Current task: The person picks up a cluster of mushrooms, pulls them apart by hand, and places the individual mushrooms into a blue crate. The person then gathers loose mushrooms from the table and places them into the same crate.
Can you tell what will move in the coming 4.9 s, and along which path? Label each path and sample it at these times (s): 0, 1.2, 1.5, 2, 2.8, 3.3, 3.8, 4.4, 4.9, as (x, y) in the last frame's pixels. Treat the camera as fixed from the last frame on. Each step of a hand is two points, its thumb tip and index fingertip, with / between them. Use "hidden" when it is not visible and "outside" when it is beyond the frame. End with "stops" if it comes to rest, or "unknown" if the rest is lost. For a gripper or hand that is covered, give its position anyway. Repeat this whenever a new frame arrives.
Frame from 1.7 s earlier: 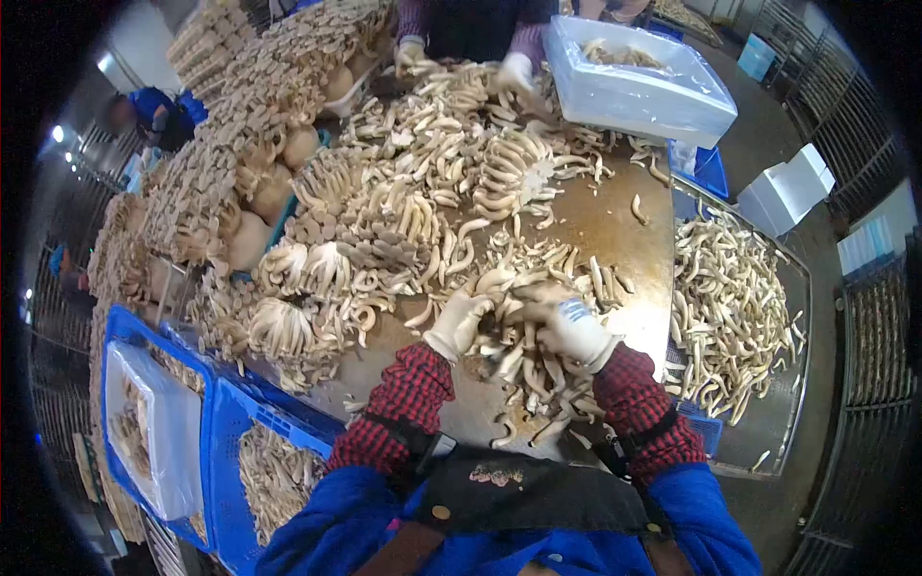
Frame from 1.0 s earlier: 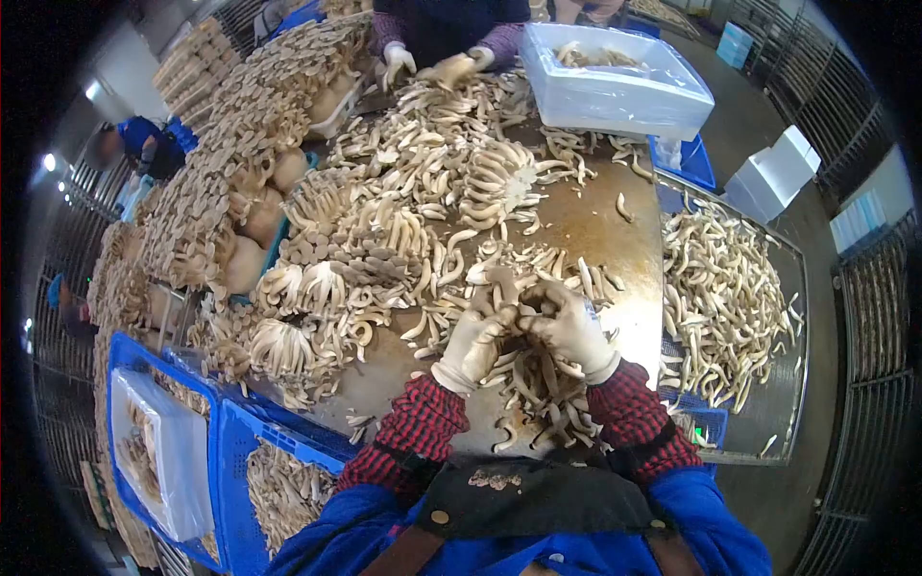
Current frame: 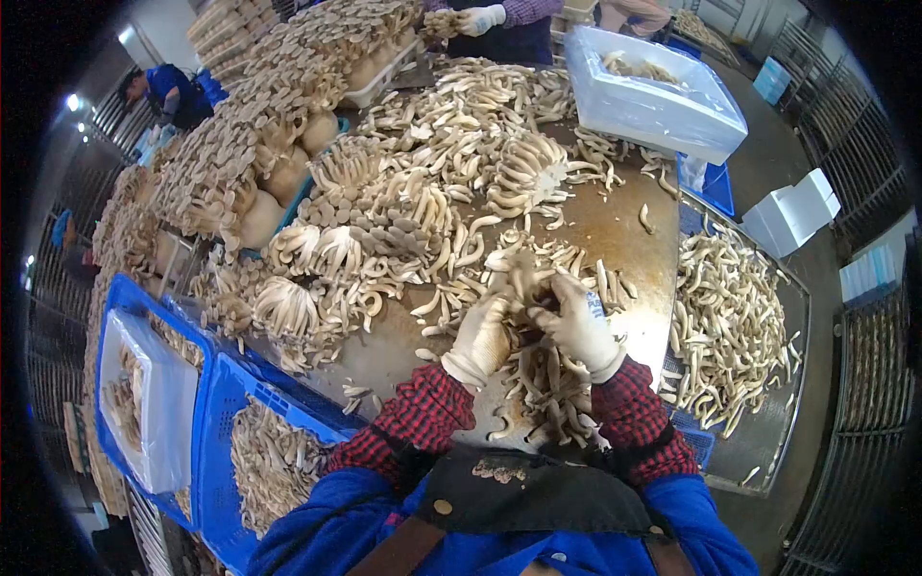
small mushroom cluster: (519, 281) (527, 302) (528, 304) hidden hidden hidden hidden hidden hidden
large fan-shaped mushroom cluster: (530, 174) (530, 174) (530, 174) (530, 174) (530, 174) (530, 174) (530, 174) (525, 171) (512, 160)
handful of long mushrooms: hidden hidden hidden hidden (540, 306) (551, 312) (706, 294) hidden hidden
left hand: (502, 291)/(518, 280) (505, 313)/(509, 288) (515, 311)/(520, 300) (515, 444)/(518, 385) (525, 364)/(480, 313) (552, 345)/(528, 287) (682, 339)/(695, 271) (475, 245)/(456, 212) (501, 272)/(485, 248)
right hand: (535, 311)/(542, 287) (548, 308)/(548, 279) (540, 313)/(539, 291) (599, 447)/(604, 381) (581, 251)/(582, 233) (550, 320)/(567, 271) (697, 313)/(707, 285) (530, 220)/(526, 205) (528, 248)/(504, 229)

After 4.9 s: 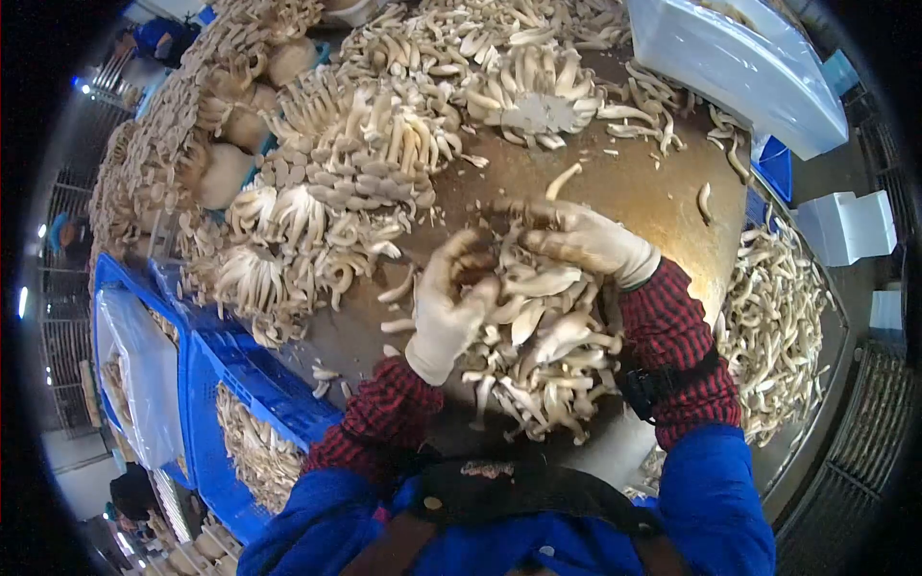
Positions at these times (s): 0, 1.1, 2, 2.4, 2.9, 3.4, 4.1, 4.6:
handful of long mushrooms: hidden hidden hidden hidden (559, 413) (545, 446) (660, 455) hidden
left hand: (490, 275)/(473, 231) (507, 412)/(522, 383) (508, 348)/(509, 300) (500, 414)/(500, 397) (532, 425)/(532, 388) (472, 489)/(465, 424) (668, 517)/(691, 441) (587, 427)/(582, 402)
right hand: (531, 249)/(502, 208) (599, 398)/(594, 373) (560, 320)/(583, 277) (560, 410)/(572, 378) (588, 421)/(599, 399) (611, 471)/(641, 430) (669, 462)/(690, 418) (634, 439)/(654, 411)

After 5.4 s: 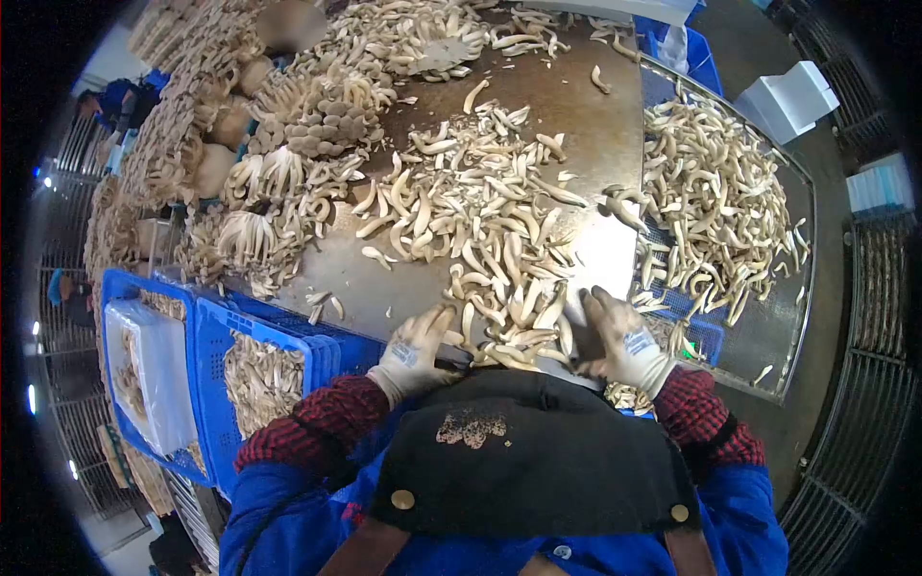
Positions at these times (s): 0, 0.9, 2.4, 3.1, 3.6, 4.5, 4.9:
handful of long mushrooms: (516, 317) (728, 165) hidden hidden hidden hidden hidden
small bunch of mushrooms: hidden (644, 202) (642, 233) (758, 264) hidden hidden hidden
left hand: (463, 362)/(456, 307) (620, 172)/(629, 146) (580, 299)/(579, 301) (490, 204)/(500, 185) (450, 264)/(445, 250) (389, 241)/(362, 216) (383, 258)/(370, 250)
right hand: (587, 359)/(579, 298) (723, 203)/(742, 181) (640, 244)/(634, 217) (753, 271)/(789, 256) (562, 213)/(562, 200) (483, 181)/(463, 167) (422, 203)/(406, 192)

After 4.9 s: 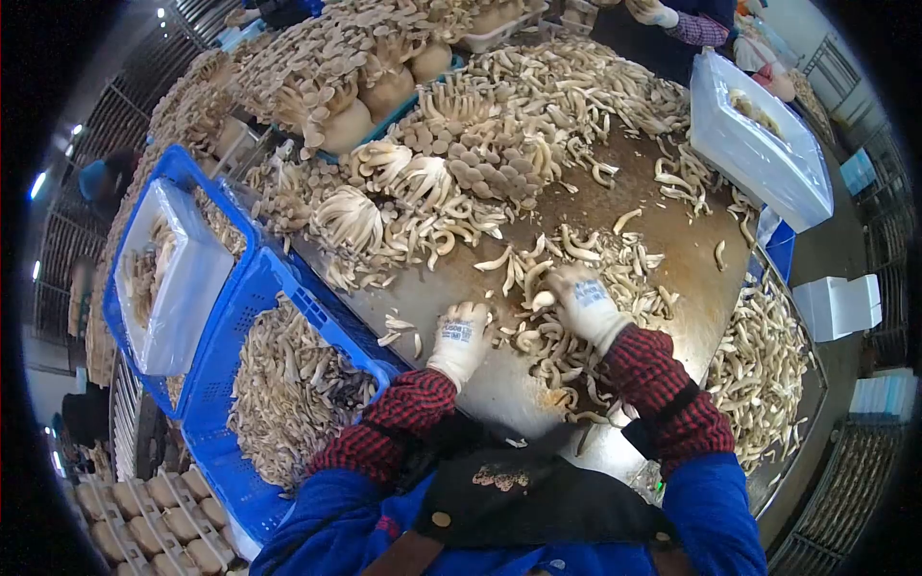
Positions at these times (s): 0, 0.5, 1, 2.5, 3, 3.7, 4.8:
small bunch of mushrooms: (547, 288) (573, 242) (626, 278) hidden hidden hidden hidden
small bunch of mushrooms: hidden hidden hidden (653, 348) (608, 346) (657, 331) (637, 364)
left hand: (491, 329)/(482, 315) (500, 268)/(497, 246) (618, 325)/(611, 291) (535, 312)/(527, 294) (516, 342)/(511, 329) (513, 349)/(512, 329) (565, 375)/(569, 362)
right hand: (558, 305)/(548, 286) (582, 244)/(587, 237) (617, 292)/(623, 264) (651, 367)/(658, 348) (607, 363)/(620, 344) (654, 349)/(668, 334) (632, 376)/(640, 364)

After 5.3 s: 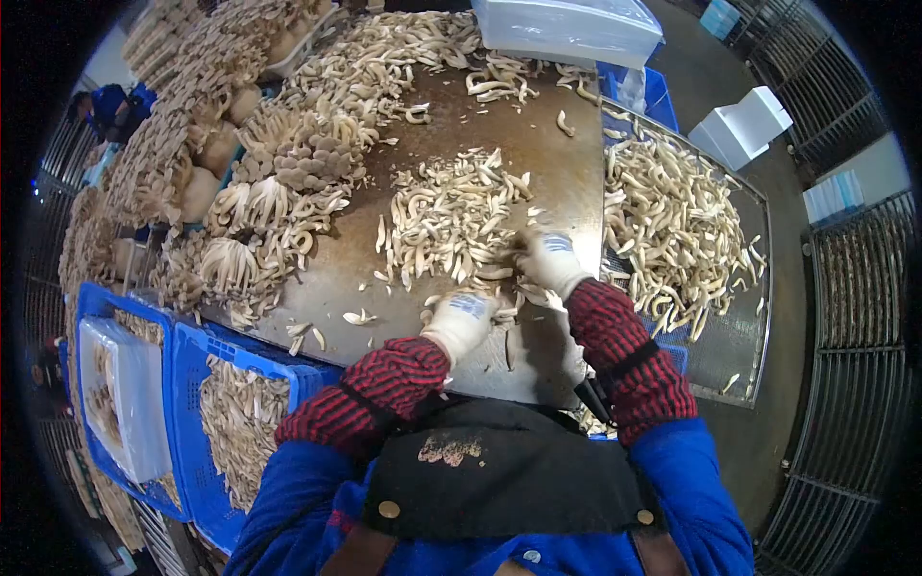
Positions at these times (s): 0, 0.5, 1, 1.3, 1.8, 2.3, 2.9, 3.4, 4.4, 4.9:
small bunch of mushrooms: (524, 252) (562, 276) (626, 211) hidden hidden hidden hidden hidden hidden hidden
handful of small mushroom pieces: hidden hidden hidden hidden hidden hidden (441, 212) (437, 193) (441, 210) (400, 229)
left hand: (485, 324)/(490, 314) (499, 327)/(508, 316) (521, 293)/(521, 271) (490, 288)/(496, 279) (414, 185)/(405, 176) (396, 192)/(401, 187) (413, 304)/(368, 258) (442, 252)/(415, 204) (443, 244)/(412, 202) (389, 226)/(383, 211)
right hand: (522, 256)/(521, 241) (568, 284)/(569, 274) (627, 214)/(616, 209) (516, 166)/(515, 153) (475, 161)/(487, 158) (494, 174)/(487, 167) (657, 222)/(685, 199) (444, 219)/(446, 166) (464, 187)/(452, 172) (411, 212)/(399, 201)

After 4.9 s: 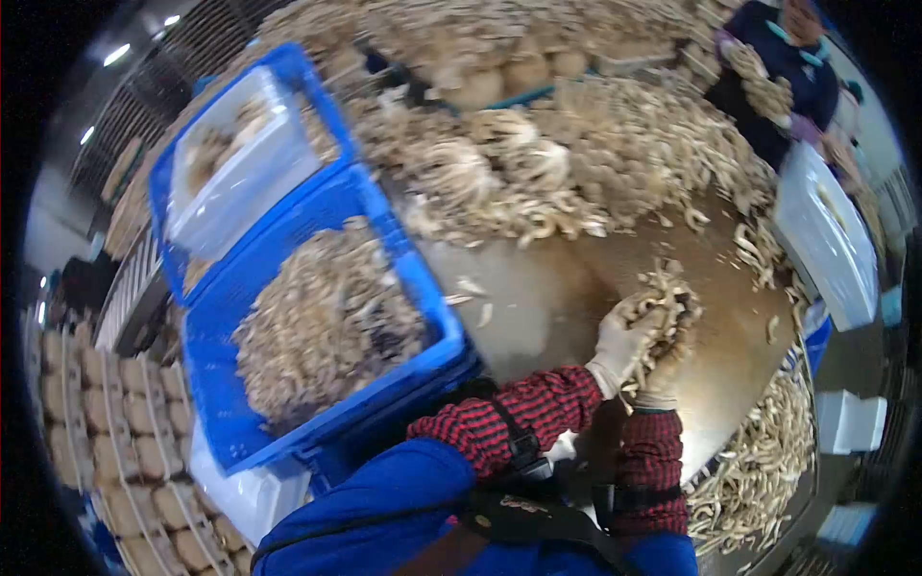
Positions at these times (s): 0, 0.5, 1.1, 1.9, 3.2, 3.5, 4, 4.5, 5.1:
handful of small mushroom pieces: (660, 320) (312, 313) hidden hidden hidden hidden hidden hidden hidden
handful of mushroom scraps: hidden (655, 321) (655, 321) (662, 308) (288, 302) hidden hidden hidden hidden
single mushroom: hidden hidden hidden hidden hidden (385, 271) (682, 417) hidden hidden
left hand: (656, 309)/(656, 291) (285, 297)/(275, 274) (550, 479)/(590, 425) (678, 263)/(681, 241) (269, 313)/(257, 291) (334, 320)/(320, 284) (598, 422)/(612, 355) (701, 303)/(699, 286) (546, 321)/(547, 303)
right hand: (679, 316)/(673, 295) (313, 288)/(321, 245) (576, 475)/(621, 429) (750, 295)/(756, 289) (292, 280)/(292, 259) (390, 287)/(396, 270) (695, 419)/(687, 419) (749, 489)/(764, 478) (694, 276)/(703, 264)

